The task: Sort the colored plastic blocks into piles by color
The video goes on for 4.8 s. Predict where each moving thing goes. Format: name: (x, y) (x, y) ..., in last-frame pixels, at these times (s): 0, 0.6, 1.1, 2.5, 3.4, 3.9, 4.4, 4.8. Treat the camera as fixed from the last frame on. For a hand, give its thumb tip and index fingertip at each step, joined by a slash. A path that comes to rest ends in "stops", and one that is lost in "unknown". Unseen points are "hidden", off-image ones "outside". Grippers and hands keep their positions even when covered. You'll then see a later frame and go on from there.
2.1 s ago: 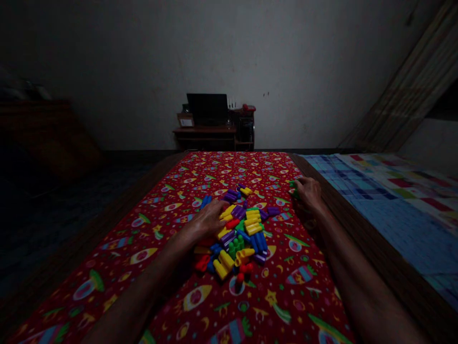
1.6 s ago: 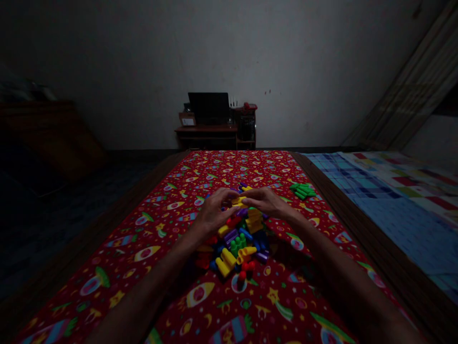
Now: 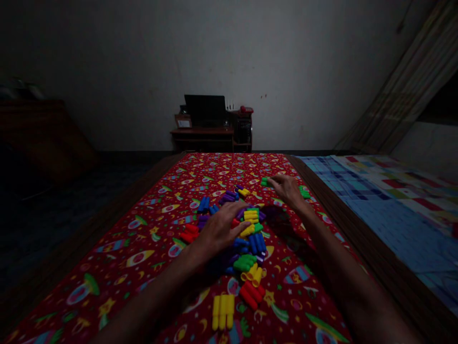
green block: (266, 182) (288, 189) (285, 191) hidden hidden hidden hidden hidden
green block: (258, 227) (258, 227) (258, 227) (258, 227) (253, 216) (251, 213) (290, 180) (292, 187)
green block: hidden (253, 210) (253, 210) (273, 185) (284, 189) hidden hidden hidden
left hand: (248, 224)/(250, 209) (246, 233)/(244, 233) (231, 221)/(236, 221) (238, 226)/(244, 218) (237, 224)/(244, 216) stops
right hand: (268, 182)/(267, 187) (293, 185)/(293, 186) (290, 186)/(290, 185) (276, 189)/(275, 188) (257, 221)/(258, 222) (259, 216)/(257, 213) (290, 184)/(291, 181) (293, 183)/(295, 183)

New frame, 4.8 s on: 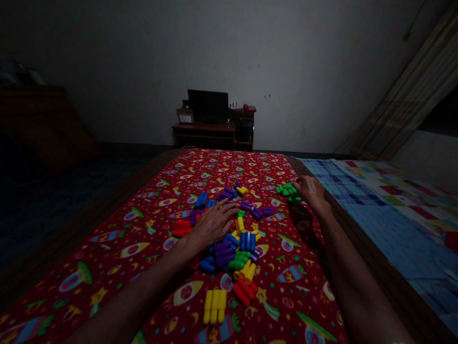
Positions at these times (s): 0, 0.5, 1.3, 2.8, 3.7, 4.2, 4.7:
green triple block: (239, 260) (239, 260) (239, 260) (239, 260) (239, 260) (239, 260) (251, 226)
green block: (241, 214) (238, 211) (280, 186) hidden hidden hidden hidden
green block: hidden hidden hidden (241, 200) (283, 196) (302, 194) hidden
left hand: (232, 220)/(239, 211) (229, 218)/(231, 201) (228, 218)/(231, 202) (221, 213)/(228, 202) (222, 213)/(228, 202) (222, 214)/(228, 202) (192, 194)/(193, 188)
right hand: (291, 184)/(294, 184) (242, 217)/(239, 213) (282, 185)/(281, 186) (244, 204)/(243, 204) unknown

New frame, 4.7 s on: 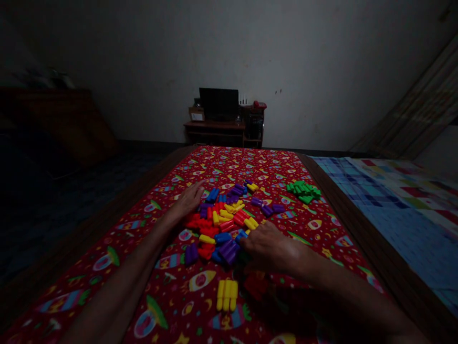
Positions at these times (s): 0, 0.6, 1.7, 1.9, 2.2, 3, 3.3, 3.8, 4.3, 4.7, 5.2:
green triple block: (261, 223) (273, 192) (303, 195) hidden hidden hidden hidden hidden hidden hidden hidden
yellow double block: (252, 187) (252, 187) (252, 187) (252, 187) (249, 184) (237, 187) (269, 181) (271, 188) stops
left hand: (205, 189)/(206, 183) (221, 202)/(224, 192) (219, 202)/(222, 194) (219, 202)/(222, 194) (217, 199)/(222, 194) (220, 202)/(220, 203) stops
right hand: (247, 271)/(249, 255) (277, 191)/(283, 199) (304, 192)/(308, 192) (279, 189)/(281, 192) (251, 191)/(249, 186) (244, 189)/(238, 186) (274, 182)/(271, 178) (283, 182)/(278, 179) (304, 205)/(306, 200) (300, 201)/(303, 200) (246, 207)/(245, 206)

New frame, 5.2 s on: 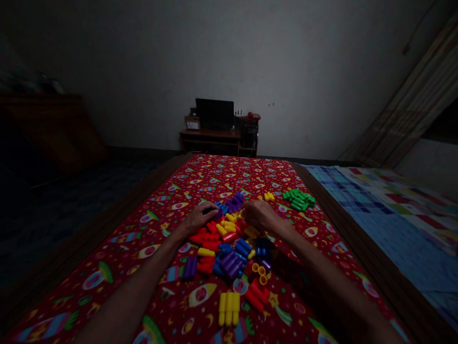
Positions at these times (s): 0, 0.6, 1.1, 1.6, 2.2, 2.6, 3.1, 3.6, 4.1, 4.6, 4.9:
yellow block: (239, 213) (240, 209) (265, 195) (265, 194) (265, 194) hidden hidden hidden hidden hidden hidden
yellow block: hidden (227, 217) (227, 217) (227, 218) (231, 213) (265, 197) (269, 202) hidden hidden hidden hidden
yellow double block: hidden (230, 229) (230, 229) (230, 229) (230, 229) (230, 229) (234, 218) (238, 207) (263, 198) (265, 200) hidden
yellow double block: (253, 232) (253, 232) (253, 232) (253, 232) (253, 232) (253, 232) (253, 232) (253, 232) (253, 232) (258, 205) (261, 191)
right hand: (245, 216)/(244, 214) (239, 216)/(233, 207) (270, 195)/(267, 194) (224, 222)/(223, 219) (234, 215)/(232, 215) (272, 199)/(268, 198) (234, 230)/(233, 230) (242, 211)/(241, 213) (263, 199)/(260, 197) (252, 225)/(251, 224) (264, 192)/(261, 195)

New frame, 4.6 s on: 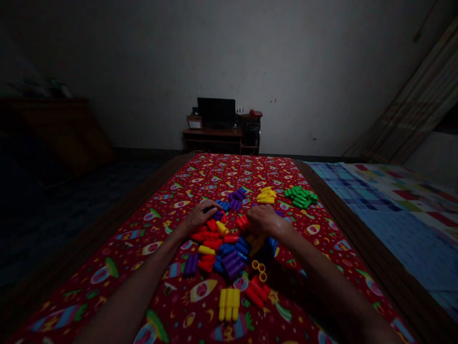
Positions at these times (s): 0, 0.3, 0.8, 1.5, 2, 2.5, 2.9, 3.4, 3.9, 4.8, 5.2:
yellow double block: (259, 203) (261, 189) (259, 196) (259, 196) (258, 197) hidden hidden hidden hidden hidden hidden
yellow block: hidden hidden hidden hidden hidden hidden hidden (229, 228) (225, 227) (271, 196) (270, 196)
left hand: (217, 209)/(220, 212) (218, 209)/(221, 212) (218, 209)/(220, 212) (218, 210)/(221, 212) (218, 209)/(221, 212) (218, 209)/(220, 212) (219, 207)/(221, 211) (227, 209)/(224, 216) (214, 206)/(217, 207) stops
right hand: (252, 222)/(252, 221) (264, 189)/(261, 193) (265, 189)/(263, 191) (245, 196)/(246, 204) (268, 190)/(266, 190) (267, 190)/(268, 189) (259, 189)/(259, 185) (239, 199)/(241, 199) (230, 232)/(229, 228) (271, 193)/(277, 199) (266, 218)/(268, 220)

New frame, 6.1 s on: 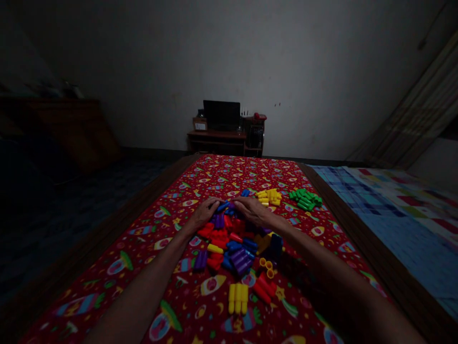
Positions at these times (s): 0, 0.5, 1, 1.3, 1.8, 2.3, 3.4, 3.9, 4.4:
red triple block: (265, 289) (265, 289) (265, 289) (260, 271) (253, 247) (237, 270) stops
yellow triple block: hidden hidden hidden hidden hidden hidden (243, 239) (248, 224) (252, 211)
left hand: (220, 203)/(224, 205) (217, 200)/(223, 197) (224, 196)/(231, 194) (271, 316)/(281, 286) (252, 253)/(254, 244) (198, 208)/(202, 206) (211, 207)/(216, 209) stops
right hand: (234, 205)/(231, 208) (229, 200)/(231, 207) (273, 226)/(265, 217) (252, 223)/(245, 214) (262, 213)/(260, 223) (255, 224)/(250, 224) (278, 199)/(275, 196) (241, 246)/(239, 240) (258, 210)/(260, 213)

